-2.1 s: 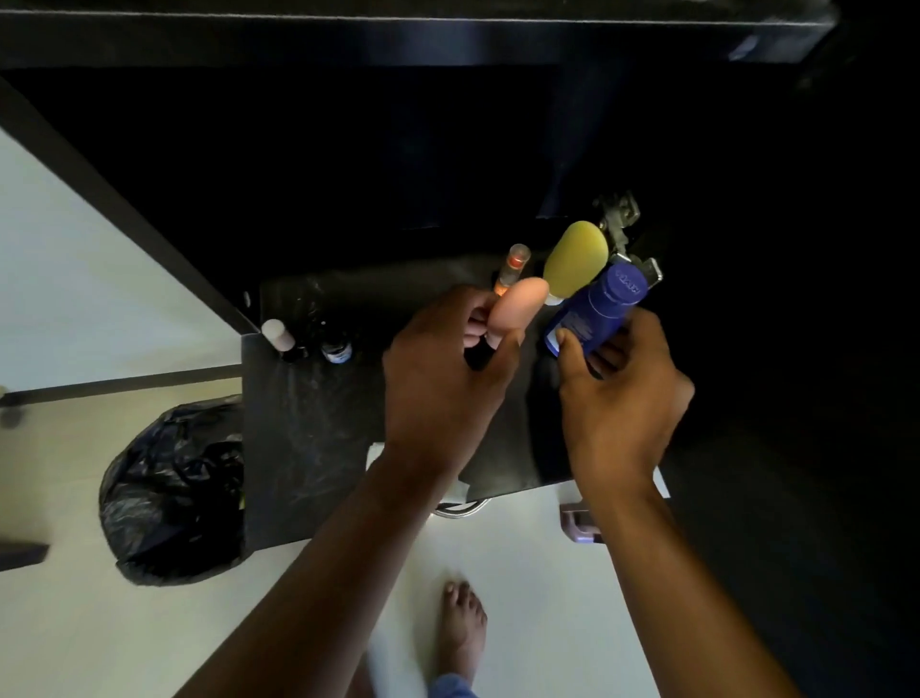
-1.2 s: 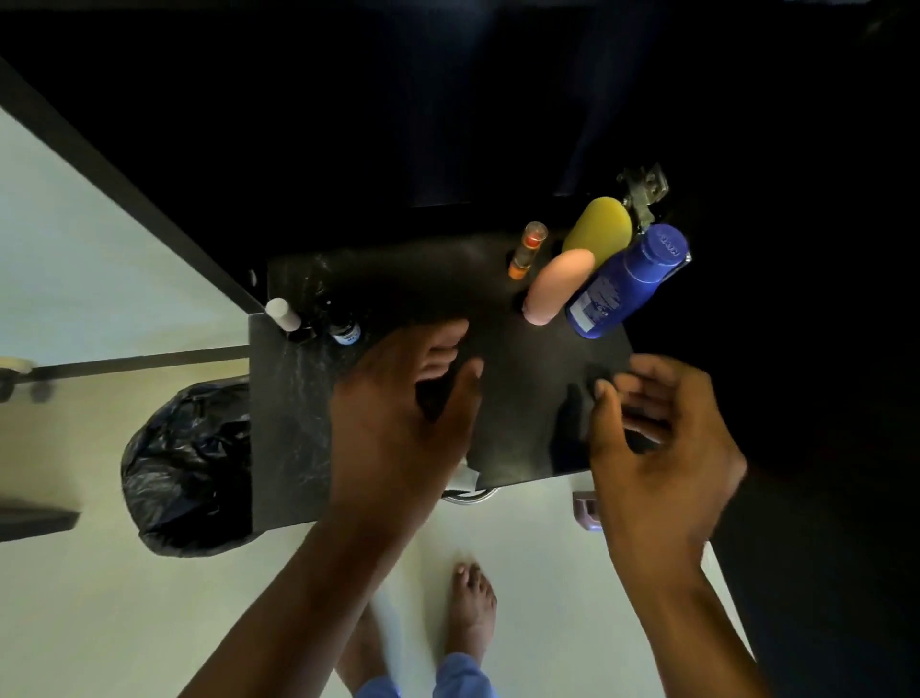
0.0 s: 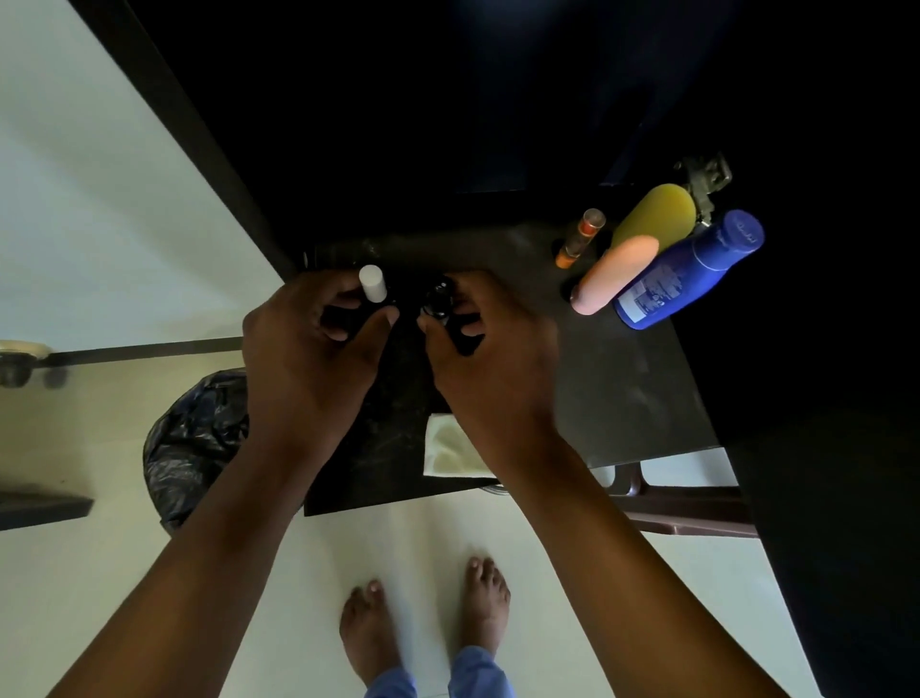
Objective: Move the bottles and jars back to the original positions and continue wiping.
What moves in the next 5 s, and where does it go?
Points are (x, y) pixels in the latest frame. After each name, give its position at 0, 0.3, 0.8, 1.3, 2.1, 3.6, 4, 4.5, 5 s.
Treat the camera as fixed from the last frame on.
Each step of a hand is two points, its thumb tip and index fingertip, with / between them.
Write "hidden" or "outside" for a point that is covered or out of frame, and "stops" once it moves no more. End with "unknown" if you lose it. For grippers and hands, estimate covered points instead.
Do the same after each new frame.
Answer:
dark nail polish bottle with white cap: (374, 292) (508, 312) (617, 342) stops
nail polish bottle with black cap and blue label: (438, 302) (603, 340) (680, 358) (666, 363) stops
white folded wet wipe: (453, 448) (453, 448) (453, 448) (453, 448) (577, 423) (378, 363) (437, 354) (330, 226) (345, 305)
left hand: (387, 303)/(375, 278) (517, 329)/(511, 306) (621, 356)/(621, 335) (596, 361)/(599, 311) (416, 432)/(427, 395) (332, 489)/(319, 412) (348, 478)/(324, 399) (345, 468)/(324, 390) (400, 449)/(323, 316)
right hand: (428, 311)/(444, 281) (582, 351)/(605, 319) (657, 366)/(693, 340) (632, 430)/(694, 382) (561, 466)/(568, 430) (402, 400)/(385, 381) (471, 411)/(450, 377) (372, 217)/(373, 225) (376, 339)/(363, 321)

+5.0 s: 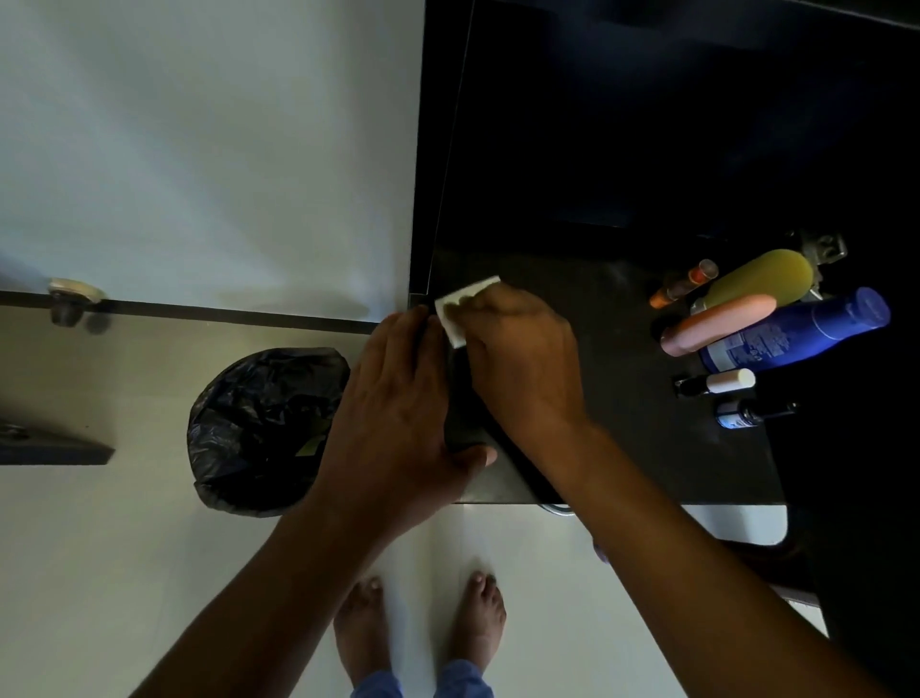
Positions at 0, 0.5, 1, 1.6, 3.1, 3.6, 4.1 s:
white folded wet wipe: (463, 308) (514, 285) (552, 341) (625, 243) (508, 296) (488, 393) (417, 368)
left hand: (499, 452)/(444, 315) (504, 458)/(454, 299) (502, 461)/(456, 303) (551, 409)/(542, 251) (610, 218)/(539, 258) (533, 265)/(525, 259) (540, 266)/(518, 254)
right hand: (476, 343)/(465, 324) (533, 298)/(526, 292) (549, 404)/(533, 364) (574, 278)/(584, 268) (465, 343)/(478, 289) (473, 455)/(466, 401) (401, 443)/(404, 384)

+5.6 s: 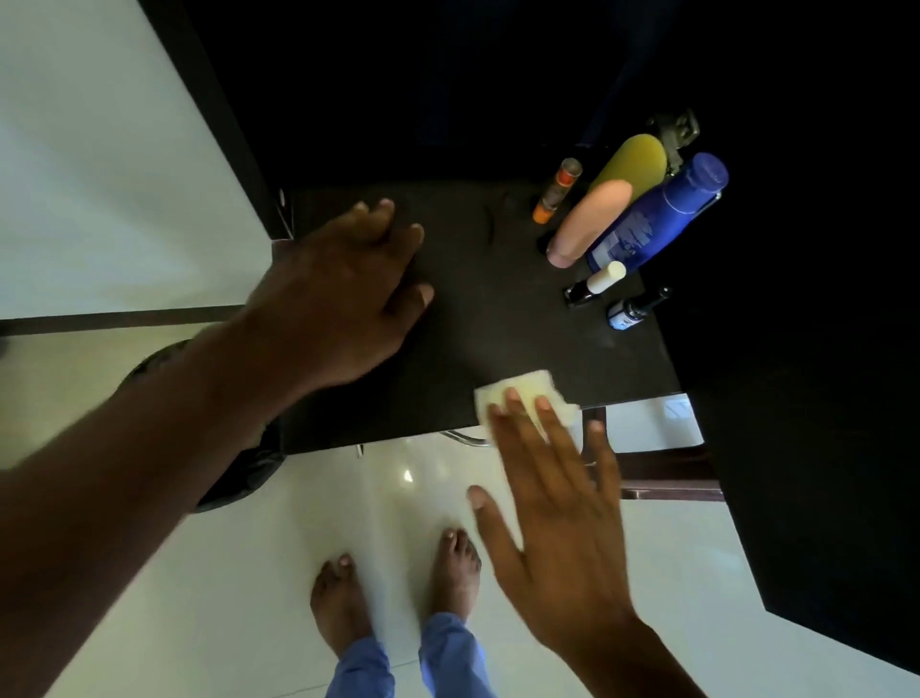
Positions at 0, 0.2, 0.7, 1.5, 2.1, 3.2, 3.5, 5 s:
white folded wet wipe: (520, 402) (590, 386) (412, 324) (392, 340) (442, 153) (440, 163) (338, 179) (392, 325)
left hand: (432, 286)/(419, 209) (464, 389)/(409, 267) (385, 414)/(326, 297) (382, 421)/(311, 285) (385, 424)/(314, 286) (400, 399)/(336, 223) (398, 402)/(300, 217) (337, 405)/(282, 258)
right hand: (479, 480)/(500, 410) (544, 445)/(568, 393) (391, 399)/(392, 334) (397, 405)/(380, 359) (380, 201)/(428, 158) (380, 214)/(424, 163) (317, 240)/(320, 195) (399, 391)/(382, 344)

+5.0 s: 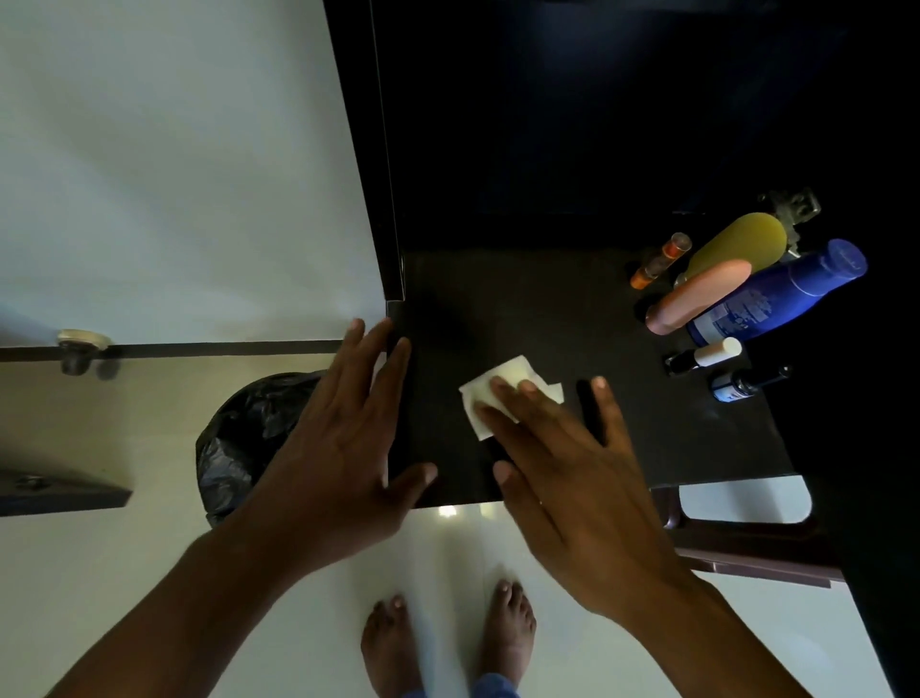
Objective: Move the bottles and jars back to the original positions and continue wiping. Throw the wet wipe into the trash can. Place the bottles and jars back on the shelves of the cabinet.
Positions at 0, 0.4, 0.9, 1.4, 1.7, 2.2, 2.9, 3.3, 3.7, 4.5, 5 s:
dark nail polish bottle with white cap: (704, 355) (704, 355) (704, 355) (704, 355) (704, 355) (704, 355) (704, 355) (704, 355) (706, 356) (913, 245) hidden
nail polish bottle with black cap and blue label: (745, 383) (745, 383) (745, 383) (745, 383) (745, 383) (745, 383) (745, 383) (745, 383) (744, 379) outside hidden
white folded wet wipe: (506, 393) (433, 380) (524, 465) (374, 554) (222, 498) (237, 508) (324, 503) (418, 498) (418, 498) (418, 498) hidden
left hand: (444, 465)/(407, 325) (377, 384)/(422, 315) (381, 405)/(424, 349) (314, 473)/(329, 418) (184, 541)/(192, 497) (138, 575)/(141, 525) (484, 461)/(477, 389) (685, 378)/(679, 330) (724, 374)/(702, 337) outside/(919, 238) unknown
right hand: (508, 458)/(487, 407) (414, 450)/(406, 385) (542, 505)/(515, 475) (417, 558)/(395, 529) (273, 502)/(261, 481) (268, 506)/(254, 484) (584, 444)/(575, 404) (794, 415)/(851, 390) (737, 393)/(792, 353) outside unknown

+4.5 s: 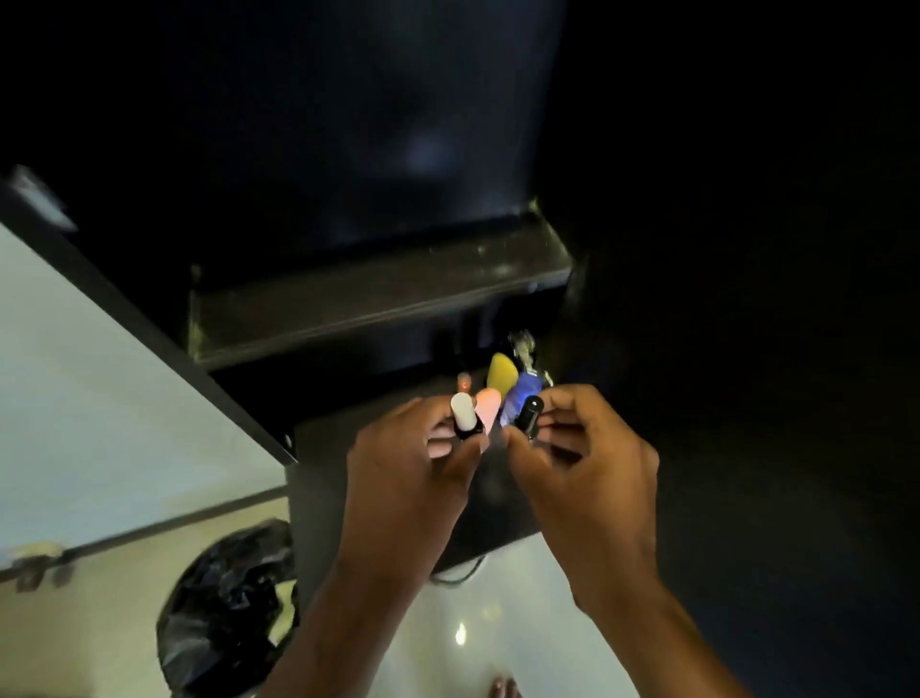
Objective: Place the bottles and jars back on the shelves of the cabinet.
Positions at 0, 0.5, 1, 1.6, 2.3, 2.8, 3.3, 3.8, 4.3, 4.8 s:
peach teardrop-shaped bottle: (487, 407) (487, 407) (487, 407) (487, 407) (487, 407) (485, 408) (482, 409) (482, 405) (451, 398) (330, 235)
blue lotion bottle: (520, 393) (520, 393) (520, 393) (520, 393) (520, 393) (520, 393) (523, 398) (519, 400) (522, 364) (452, 74)

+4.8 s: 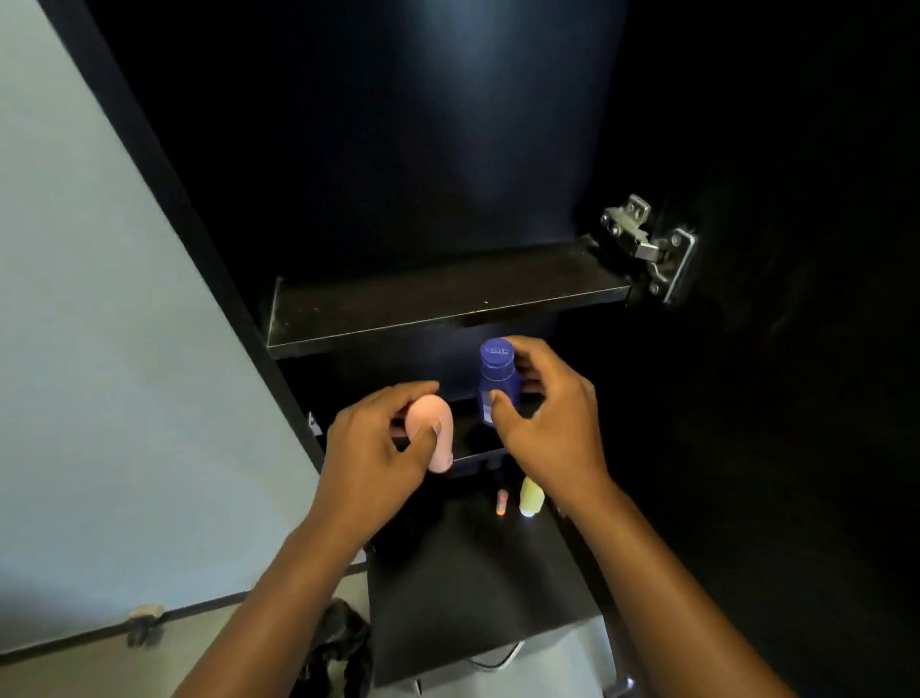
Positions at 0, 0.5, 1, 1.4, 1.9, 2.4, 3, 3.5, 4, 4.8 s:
peach teardrop-shaped bottle: (431, 429) (399, 439) (406, 424) (427, 353) (384, 211) (385, 230) hidden hidden hidden hidden
blue lotion bottle: (497, 380) (466, 406) (464, 398) stops
yellow teardrop-shaped bottle: (532, 498) (532, 498) (532, 498) (532, 498) (532, 498) (532, 498) (532, 498) (523, 491) (511, 487) (483, 485)
orange lip balm tube: (502, 502) (502, 502) (502, 502) (502, 502) (502, 502) (502, 502) (502, 502) (500, 500) (481, 494) hidden
left hand: (432, 427)/(435, 385) (403, 435)/(397, 395) (410, 423)/(408, 381) (435, 346)/(430, 281) (390, 289)/(349, 198) (369, 331)/(358, 256) (492, 529)/(490, 511) (509, 512)/(502, 493) (485, 499)/(482, 501) (474, 511)/(467, 478)
right hand: (496, 400)/(498, 350) (466, 410)/(469, 373) (474, 408)/(486, 356) (439, 393)/(438, 339) (392, 262)/(400, 217) (412, 279)/(423, 243) (531, 519)/(537, 489) (521, 501)/(530, 467) (510, 491)/(514, 473) (483, 494)/(482, 464)

